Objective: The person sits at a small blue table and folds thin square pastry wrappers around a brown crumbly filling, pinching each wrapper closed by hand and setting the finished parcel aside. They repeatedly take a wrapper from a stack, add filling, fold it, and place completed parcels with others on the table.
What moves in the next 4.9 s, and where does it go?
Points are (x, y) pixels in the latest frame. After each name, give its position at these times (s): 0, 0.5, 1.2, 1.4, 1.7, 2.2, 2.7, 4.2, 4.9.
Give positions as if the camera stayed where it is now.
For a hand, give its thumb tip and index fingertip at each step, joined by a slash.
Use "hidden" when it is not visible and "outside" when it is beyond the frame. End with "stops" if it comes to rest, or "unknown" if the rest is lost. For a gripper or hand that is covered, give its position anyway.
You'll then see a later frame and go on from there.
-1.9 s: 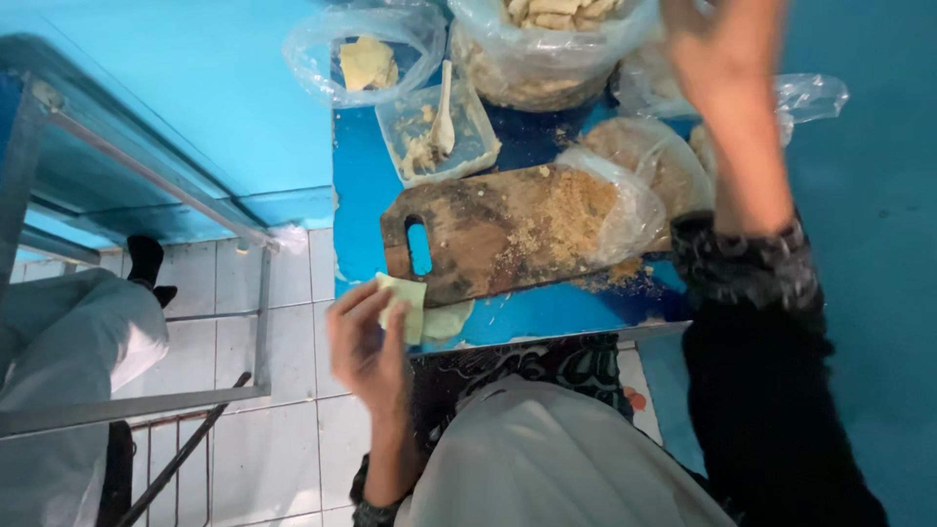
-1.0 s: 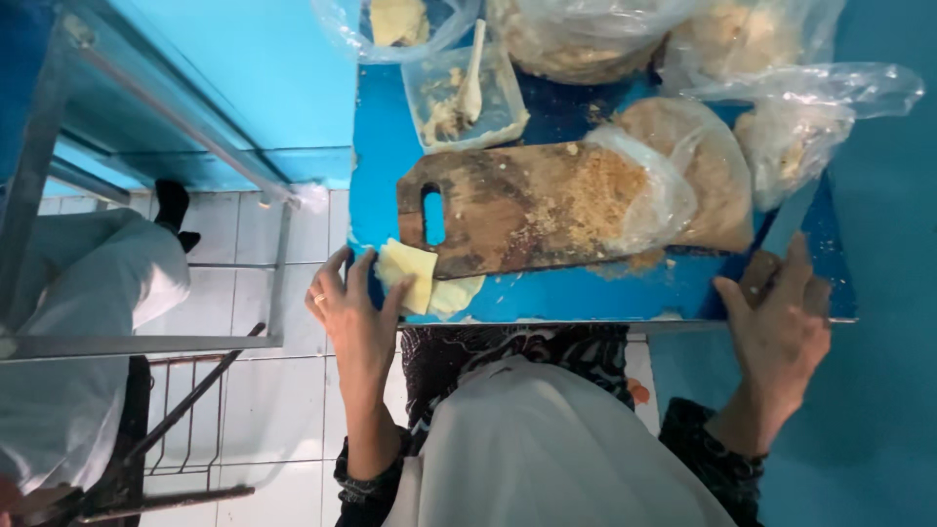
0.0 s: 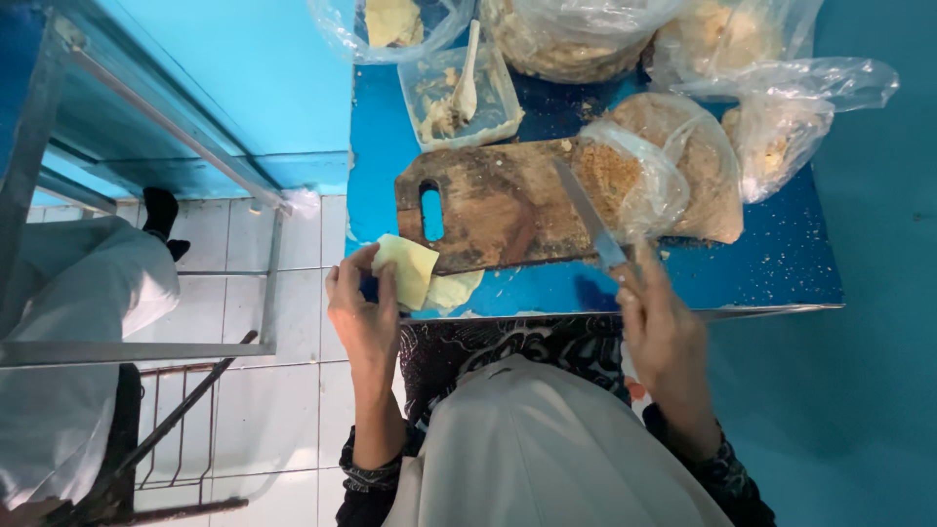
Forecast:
knife with brown handle: (605, 242) (587, 236) (786, 256) (746, 241) (739, 238) (757, 237) stops
pale yellow pastry wrapper: (406, 269) (439, 266) (445, 257) (448, 261) (448, 265) (490, 251) (519, 257) (485, 265) (420, 273)
left hand: (390, 265)/(376, 249) (425, 258)/(411, 233) (429, 255)/(429, 240) (434, 260)/(434, 245) (442, 261)/(431, 238) (480, 253)/(468, 233) (504, 257)/(500, 240) (488, 271)/(475, 262) (407, 275)/(384, 264)
right hand: (615, 289)/(633, 240) (606, 280)/(626, 238) (776, 291)/(848, 268) (726, 259)/(783, 230) (706, 243)/(769, 209) (681, 260)/(726, 250) (542, 252)/(556, 208) (513, 266)/(531, 217) (518, 248)/(493, 229)

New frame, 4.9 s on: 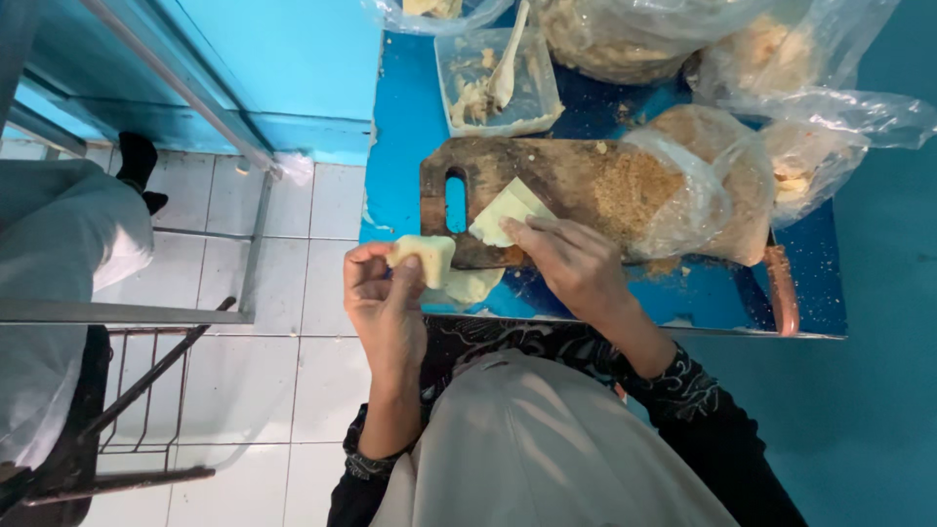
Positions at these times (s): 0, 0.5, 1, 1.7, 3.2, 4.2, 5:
pale yellow pastry wrapper: (425, 259) (473, 257) (506, 234) (515, 234) (516, 233) (501, 242) (500, 243)
left hand: (411, 260)/(388, 247) (455, 264)/(453, 248) (494, 248)/(490, 233) (502, 264)/(507, 233) (498, 270)/(508, 244) (455, 263)/(447, 247) (472, 254)/(462, 254)
right hand: (529, 245)/(508, 223) (541, 248)/(554, 205) (529, 238)/(548, 184) (519, 148)/(510, 102) (552, 202)/(513, 163) (610, 228)/(594, 182) (511, 264)/(501, 233)

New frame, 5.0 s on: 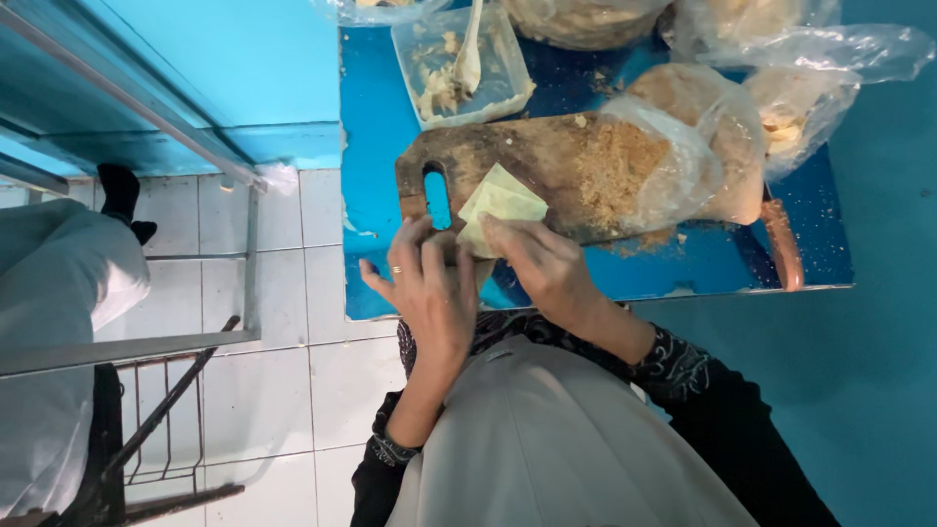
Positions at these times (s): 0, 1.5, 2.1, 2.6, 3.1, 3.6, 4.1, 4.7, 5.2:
pale yellow pastry wrapper: (492, 231) (499, 232) (497, 234) (502, 228) (501, 226) (503, 225) (488, 188) (504, 157) hidden
left hand: (465, 246)/(455, 247) (485, 251)/(476, 239) (488, 262)/(483, 247) (483, 233)/(480, 226) (484, 221)/(477, 210) (488, 218)/(480, 208) (472, 186)/(462, 169) (477, 232)/(461, 213) (479, 233)/(457, 218)
right hand: (506, 251)/(491, 221) (538, 245)/(555, 203) (512, 258)/(514, 226) (518, 234)/(516, 223) (511, 221)/(517, 204) (513, 212)/(517, 200) (501, 189)/(508, 178) (509, 165)/(517, 150) unknown

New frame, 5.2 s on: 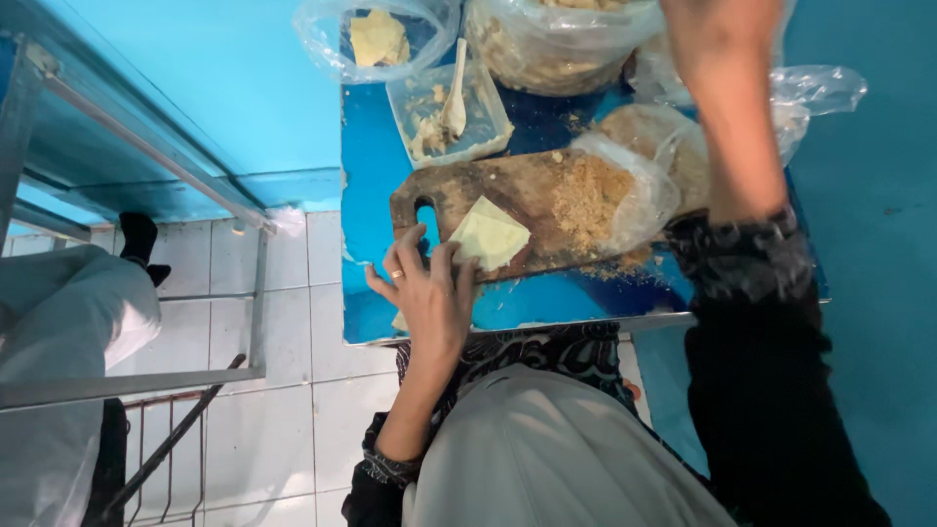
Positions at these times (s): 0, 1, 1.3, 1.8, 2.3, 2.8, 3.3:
left hand: (474, 264)/(453, 250) (468, 266)/(455, 265) (477, 268)/(465, 268) (483, 264)/(477, 257) (477, 271)/(476, 258) (475, 245)/(463, 233) (470, 243)/(461, 236)

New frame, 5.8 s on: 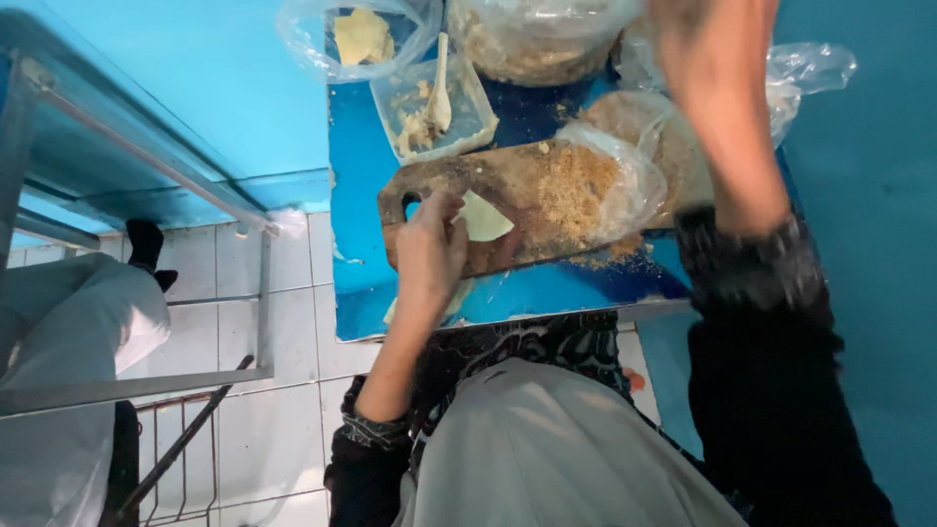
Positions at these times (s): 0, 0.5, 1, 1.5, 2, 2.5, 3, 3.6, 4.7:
pale yellow pastry wrapper: (483, 218) (488, 230) (476, 236) (483, 237) (483, 236) (481, 228) (480, 227) (481, 217) (476, 196)
left hand: (459, 218)/(457, 201) (470, 227)/(477, 205) (457, 261)/(456, 251) (462, 250)/(460, 237) (470, 258)/(468, 243) (472, 255)/(465, 241) (466, 246)/(454, 229) (465, 225)/(461, 202) (438, 201)/(430, 191)

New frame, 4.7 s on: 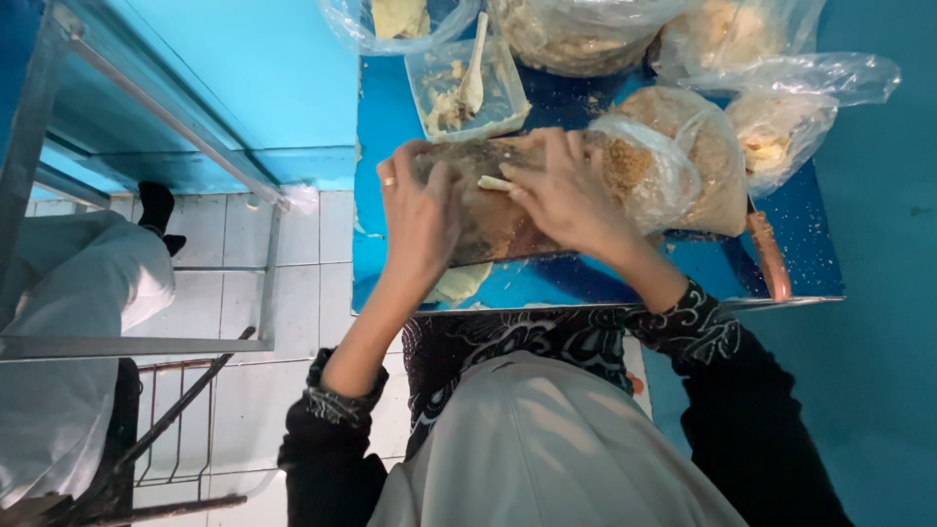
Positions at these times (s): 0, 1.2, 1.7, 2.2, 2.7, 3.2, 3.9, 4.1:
small torn wrapper scrap: (412, 297) (412, 297) (421, 303) (450, 269) (469, 264) (424, 243) (436, 243) (436, 243)
torn pale wrapper piece: (460, 283) (460, 283) (461, 282) (464, 264) (497, 253) (481, 264) stops
left hand: (456, 187)/(449, 176) (417, 270)/(397, 260) (437, 311)/(416, 286) (446, 267)/(435, 251) (464, 262)/(466, 236) (415, 260)/(402, 240) (441, 262)/(421, 247) (439, 260)/(416, 244)

